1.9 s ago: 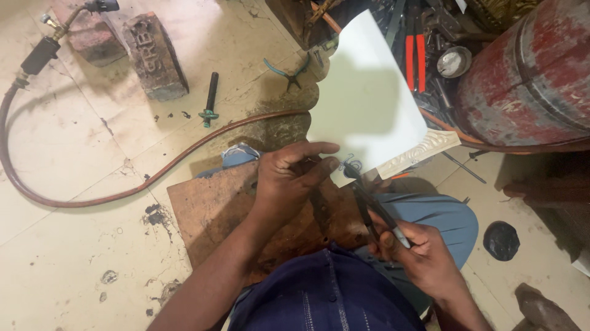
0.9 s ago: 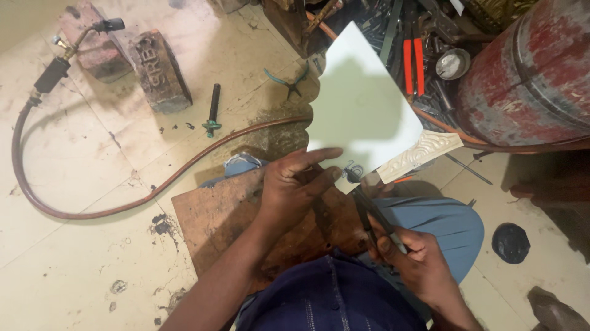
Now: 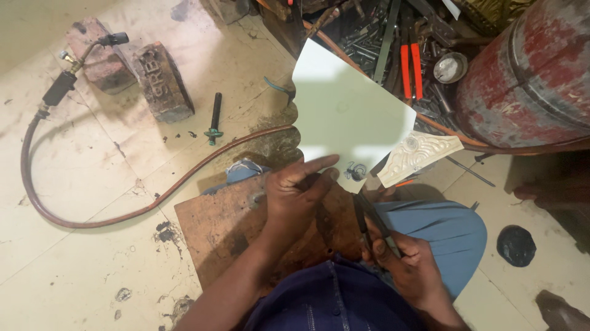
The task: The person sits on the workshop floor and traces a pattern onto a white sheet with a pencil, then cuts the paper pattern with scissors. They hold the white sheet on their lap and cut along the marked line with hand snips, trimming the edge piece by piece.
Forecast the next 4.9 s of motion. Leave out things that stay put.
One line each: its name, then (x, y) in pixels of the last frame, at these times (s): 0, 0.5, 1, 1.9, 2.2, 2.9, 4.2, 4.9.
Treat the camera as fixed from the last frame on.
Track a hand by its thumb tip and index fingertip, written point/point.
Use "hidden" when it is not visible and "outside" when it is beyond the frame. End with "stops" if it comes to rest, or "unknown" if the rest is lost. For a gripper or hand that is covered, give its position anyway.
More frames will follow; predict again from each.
white sheet with scalloped edge: (348, 116) (345, 119) (332, 123) (324, 135) (321, 139) (319, 138) (322, 131) (333, 133)
left hand: (336, 173)/(336, 158) (339, 175)/(338, 158) (336, 174)/(334, 158) (343, 181)/(342, 163) (344, 181)/(343, 164) (345, 183)/(342, 164) (334, 187)/(337, 167) (322, 194)/(329, 175)
right hand: (375, 241)/(362, 227) (374, 241)/(362, 220) (372, 241)/(361, 221) (375, 241)/(366, 218) (375, 242)/(366, 216) (372, 238)/(365, 215) (375, 239)/(369, 223) (372, 249)/(364, 235)

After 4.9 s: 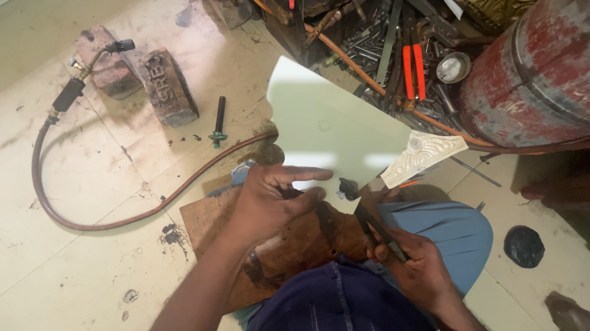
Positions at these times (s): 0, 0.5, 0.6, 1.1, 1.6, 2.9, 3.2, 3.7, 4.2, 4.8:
white sheet with scalloped edge: (332, 133) (346, 136) (346, 145) (337, 167) (329, 173) (329, 122) (338, 126) (347, 127) (348, 125) (352, 129)
dark metal hand snips: (373, 225) (366, 227) (362, 226) (350, 233) (344, 235) (360, 207) (360, 208) (362, 210) stops
left hand: (322, 194)/(329, 175) (306, 198)/(323, 181) (302, 198)/(322, 183) (288, 209)/(309, 198) (285, 198)/(307, 191) (299, 165)/(308, 146) (302, 169)/(315, 150) (309, 173)/(323, 148) (312, 176)/(328, 150) (317, 172)/(335, 146)
right hand: (374, 248)/(366, 235) (373, 253)/(370, 242) (371, 253)/(369, 245) (362, 258)/(359, 254) (359, 259)/(352, 260) (371, 229)/(358, 215) (374, 233)/(359, 217) (378, 231)/(358, 217) (376, 232)/(360, 222) (376, 232)/(367, 228)

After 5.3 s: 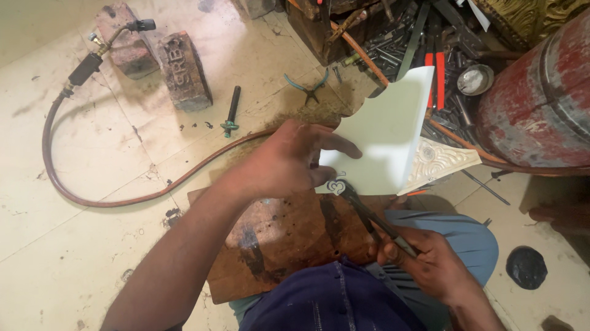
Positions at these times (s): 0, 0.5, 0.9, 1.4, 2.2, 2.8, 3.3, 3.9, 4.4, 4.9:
white sheet with scalloped edge: (382, 138) (384, 137) (379, 141) (388, 145) (390, 153) (394, 152) (394, 156) (391, 147) (388, 131) (388, 115)
dark metal hand snips: (375, 221) (376, 219) (377, 222) (380, 224) (383, 230) (388, 231) (388, 234) (380, 230) (379, 225) (380, 221)
left hand: (327, 178)/(353, 156) (328, 174)/(358, 155) (324, 173)/(355, 155) (328, 185)/(356, 166) (336, 193)/(362, 172) (340, 192)/(368, 173) (340, 197)/(366, 175) (343, 192)/(366, 168) (348, 181)/(368, 153) (358, 167)/(368, 145)
right hand: (384, 247)/(375, 246) (386, 247)/(377, 243) (390, 254)/(377, 249) (394, 259)/(384, 256) (396, 260)/(385, 255) (403, 263)/(387, 245) (400, 261)/(396, 260) (389, 259)/(378, 248) (385, 253)/(374, 231) (388, 252)/(375, 228)

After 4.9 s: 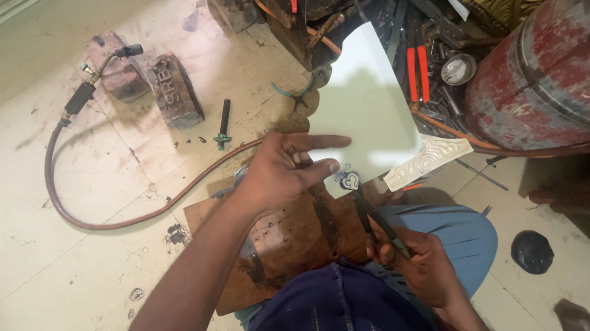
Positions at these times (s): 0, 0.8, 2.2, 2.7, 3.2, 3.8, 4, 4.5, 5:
white sheet with scalloped edge: (361, 112) (358, 104) (342, 107) (341, 107) (338, 111) (336, 110) (340, 111) (334, 107) (343, 105)
dark metal hand snips: (372, 216) (377, 213) (382, 212) (382, 209) (382, 211) (384, 212) (386, 216) (382, 215) (381, 221)
left hand: (338, 165)/(347, 143) (350, 165)/(347, 139) (359, 159)/(346, 134) (362, 162)/(347, 136) (365, 164)/(349, 137) (362, 167)/(348, 139) (358, 169)/(345, 140) (346, 172)/(335, 144) (341, 180)/(333, 150)
right hand: (382, 246)/(368, 224) (384, 242)/(371, 217) (384, 238)/(373, 217) (380, 236)/(370, 227) (378, 235)/(370, 224) (378, 234)/(375, 226) (380, 236)/(378, 226) (377, 240)/(378, 214) (378, 247)/(378, 213)

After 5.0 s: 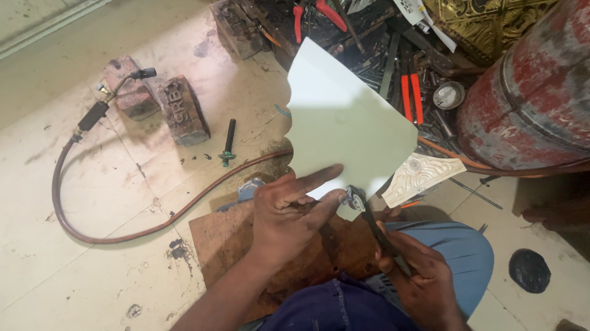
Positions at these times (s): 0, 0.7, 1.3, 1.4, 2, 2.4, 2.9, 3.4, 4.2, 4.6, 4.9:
white sheet with scalloped edge: (345, 127) (346, 138) (348, 153) (349, 153) (323, 159) (277, 166) (243, 250) (255, 240) stops
dark metal hand snips: (380, 234) (372, 240) (367, 247) (366, 248) (392, 271) (381, 281) (372, 283) stops
small patterned cut-out piece: hidden hidden hidden hidden (294, 221) (294, 221) (291, 224) (313, 211) (320, 222) stops
left hand: (343, 194)/(335, 166) (330, 202)/(336, 177) (314, 213)/(333, 182) (315, 214)/(332, 183) (282, 190)/(306, 172) (231, 169)/(260, 134) (223, 221)/(256, 215) (294, 213)/(299, 204) (319, 222)/(318, 207) stops
right hand: (378, 259)/(377, 226) (377, 268)/(374, 235) (371, 275)/(365, 239) (371, 276)/(363, 241) (408, 296)/(396, 261) (406, 303)/(385, 270) (302, 227)/(294, 212) (327, 217)/(330, 214) (341, 228)/(336, 228) (343, 229)/(340, 233) (344, 226)/(342, 233)

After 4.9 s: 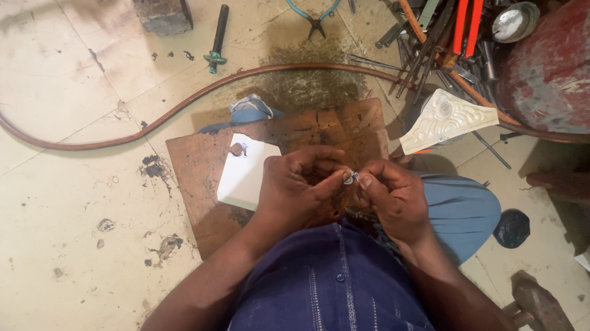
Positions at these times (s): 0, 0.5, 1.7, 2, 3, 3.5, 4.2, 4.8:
dark metal hand snips: (371, 228) (371, 228) (379, 226) (373, 227) (387, 200) (389, 204) (396, 205) (390, 205)
small patterned cut-out piece: (351, 177) (357, 166) (331, 154) (333, 162) (365, 171) (371, 173) (381, 174) (385, 171)
left hand: (344, 174)/(341, 155) (343, 169)/(344, 158) (321, 153)/(327, 155) (325, 155)/(326, 158) (352, 164)/(353, 165) (359, 164)/(358, 165) (370, 161)/(367, 166) (369, 162)/(369, 164)
right hand: (366, 178)/(362, 185) (360, 179)/(363, 171) (394, 267)/(386, 225) (389, 257)/(388, 216) (392, 225)/(386, 213) (399, 230)/(390, 221) (408, 231)/(398, 224) (404, 231)/(388, 208)

